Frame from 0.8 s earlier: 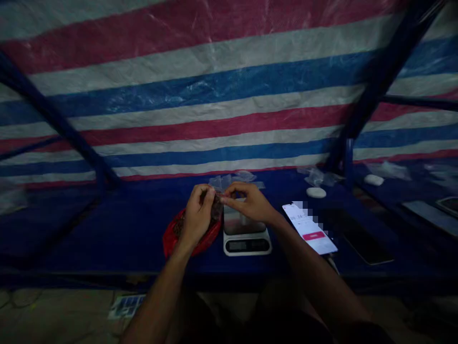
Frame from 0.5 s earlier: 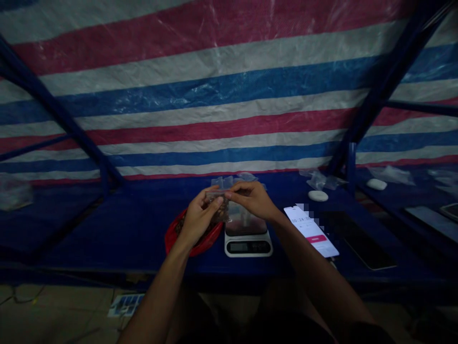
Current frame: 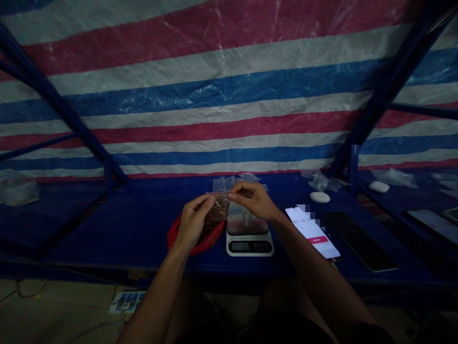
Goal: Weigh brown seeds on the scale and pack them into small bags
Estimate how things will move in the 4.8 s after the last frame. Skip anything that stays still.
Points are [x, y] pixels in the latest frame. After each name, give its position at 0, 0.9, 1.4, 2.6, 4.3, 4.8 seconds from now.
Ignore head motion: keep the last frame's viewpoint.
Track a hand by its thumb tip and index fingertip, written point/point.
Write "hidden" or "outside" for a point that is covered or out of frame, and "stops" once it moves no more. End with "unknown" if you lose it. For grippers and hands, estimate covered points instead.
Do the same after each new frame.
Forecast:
small clear zip bag full of brown seeds: [218, 207] [222, 213] [221, 212] [195, 195] stops
left hand: [215, 198]/[220, 196] [225, 199]/[223, 201] [224, 199]/[223, 200] [177, 207]/[180, 207] [190, 227]/[194, 225] [187, 230]/[194, 228]
right hand: [229, 196]/[231, 197] [223, 202]/[226, 205] [227, 200]/[228, 204] [194, 235]/[194, 220] [216, 205]/[213, 208] [241, 208]/[236, 206]

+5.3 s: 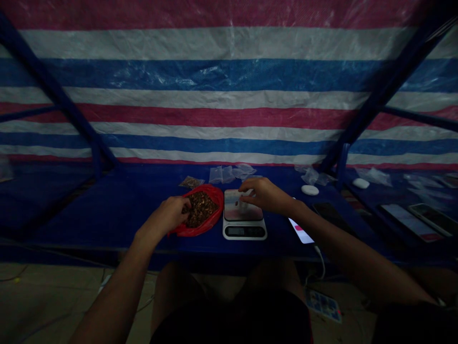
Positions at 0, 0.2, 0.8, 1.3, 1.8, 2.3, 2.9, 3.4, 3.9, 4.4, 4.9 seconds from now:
left hand: [184, 214]/[191, 212] [186, 211]/[191, 210] [192, 209]/[198, 204] [210, 200]/[214, 197] [245, 195]/[250, 193] [246, 197]/[252, 200] [247, 193]/[254, 194] [227, 197]/[230, 197] [239, 192]/[244, 195] [244, 189]/[247, 190] [213, 196]/[217, 196]
right hand: [241, 198]/[238, 194] [241, 193]/[237, 195] [234, 200]/[233, 205] [247, 194]/[242, 196] [258, 188]/[251, 188] [261, 190]/[255, 190] [262, 188]/[254, 188] [260, 192]/[256, 193] [259, 195]/[254, 195] [254, 189]/[247, 190] [258, 183]/[253, 182]

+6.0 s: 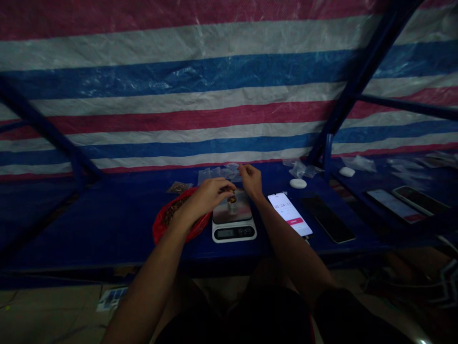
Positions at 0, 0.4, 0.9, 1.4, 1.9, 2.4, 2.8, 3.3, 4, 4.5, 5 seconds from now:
left hand: [232, 192]/[236, 191] [234, 197]/[240, 195] [233, 197]/[238, 196] [206, 202]/[207, 200] [195, 215]/[199, 213] [190, 213]/[195, 213] [190, 215]/[195, 213] [216, 196]/[219, 195] [232, 196]/[236, 198] [228, 195]/[235, 197] [235, 196]/[239, 194]
right hand: [240, 165]/[238, 173] [238, 165]/[236, 172] [236, 166]/[234, 173] [246, 201]/[243, 202] [243, 197]/[240, 201] [230, 175]/[227, 179] [231, 165]/[228, 173] [234, 165]/[231, 175] [232, 167]/[229, 176] stops

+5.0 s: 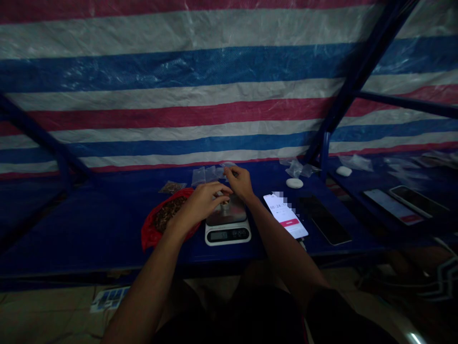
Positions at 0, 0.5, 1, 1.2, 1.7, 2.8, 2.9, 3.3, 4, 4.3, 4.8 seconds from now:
small clear plastic cup: [225, 207] [225, 207] [225, 207] [225, 207] [225, 207] [225, 207] [225, 207] [225, 207] [223, 203] [222, 203] [216, 193]
small clear zip bag: [198, 176] [198, 176] [198, 176] [198, 176] [198, 176] [196, 166] [193, 163] [180, 176] [162, 194] [189, 205] [201, 198]
left hand: [228, 197]/[233, 195] [216, 207]/[220, 206] [218, 205]/[221, 207] [224, 195]/[227, 198] [207, 180]/[211, 178] [188, 170]/[190, 164] [182, 166]/[187, 161] [174, 186]/[176, 178] [168, 201]/[154, 169] [197, 213]/[195, 180] [212, 207]/[206, 173]
right hand: [225, 167]/[223, 176] [226, 167]/[224, 176] [225, 168]/[224, 177] [225, 168]/[224, 177] [228, 166]/[225, 175] [227, 166]/[225, 175] [227, 167]/[224, 175] [227, 167]/[224, 175] [230, 208]/[222, 195] [225, 209]/[220, 199] [215, 204]/[207, 193]

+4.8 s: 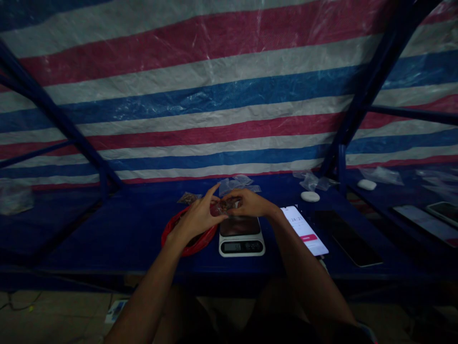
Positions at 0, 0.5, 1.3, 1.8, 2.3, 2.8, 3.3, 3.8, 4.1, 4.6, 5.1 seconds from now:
small clear plastic cup: [230, 204] [222, 200] [234, 207] stops
small clear zip bag: [217, 207] [211, 205] [209, 185] [209, 187] [220, 188] stops
left hand: [226, 217]/[221, 184] [223, 214]/[212, 182] [215, 186]/[211, 170] [217, 192]/[210, 174] [198, 234]/[199, 218] [193, 224]/[197, 221] [193, 223]/[198, 223] [196, 216]/[201, 216] [223, 204]/[229, 204] [234, 207]/[240, 207] [236, 211]/[244, 200]
right hand: [230, 213]/[222, 203] [217, 206]/[215, 198] [236, 212]/[229, 204] [233, 186]/[232, 189] [239, 183]/[238, 188] [238, 186]/[238, 190] [237, 188]/[237, 192] [238, 184]/[240, 194] [239, 184]/[241, 193] [240, 183]/[239, 188] [240, 184]/[239, 187]

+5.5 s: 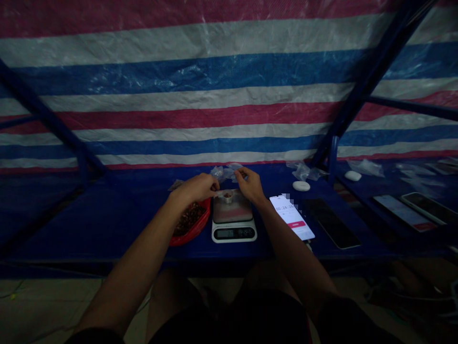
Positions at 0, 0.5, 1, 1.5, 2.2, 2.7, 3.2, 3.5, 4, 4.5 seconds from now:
left hand: [217, 194]/[221, 192] [225, 190]/[227, 189] [193, 219]/[198, 211] [189, 213]/[192, 213] [228, 190]/[233, 192] [230, 194]/[236, 193] [198, 211]/[201, 206] [195, 218]/[196, 216] [196, 210]/[199, 210] [230, 189]/[234, 192]

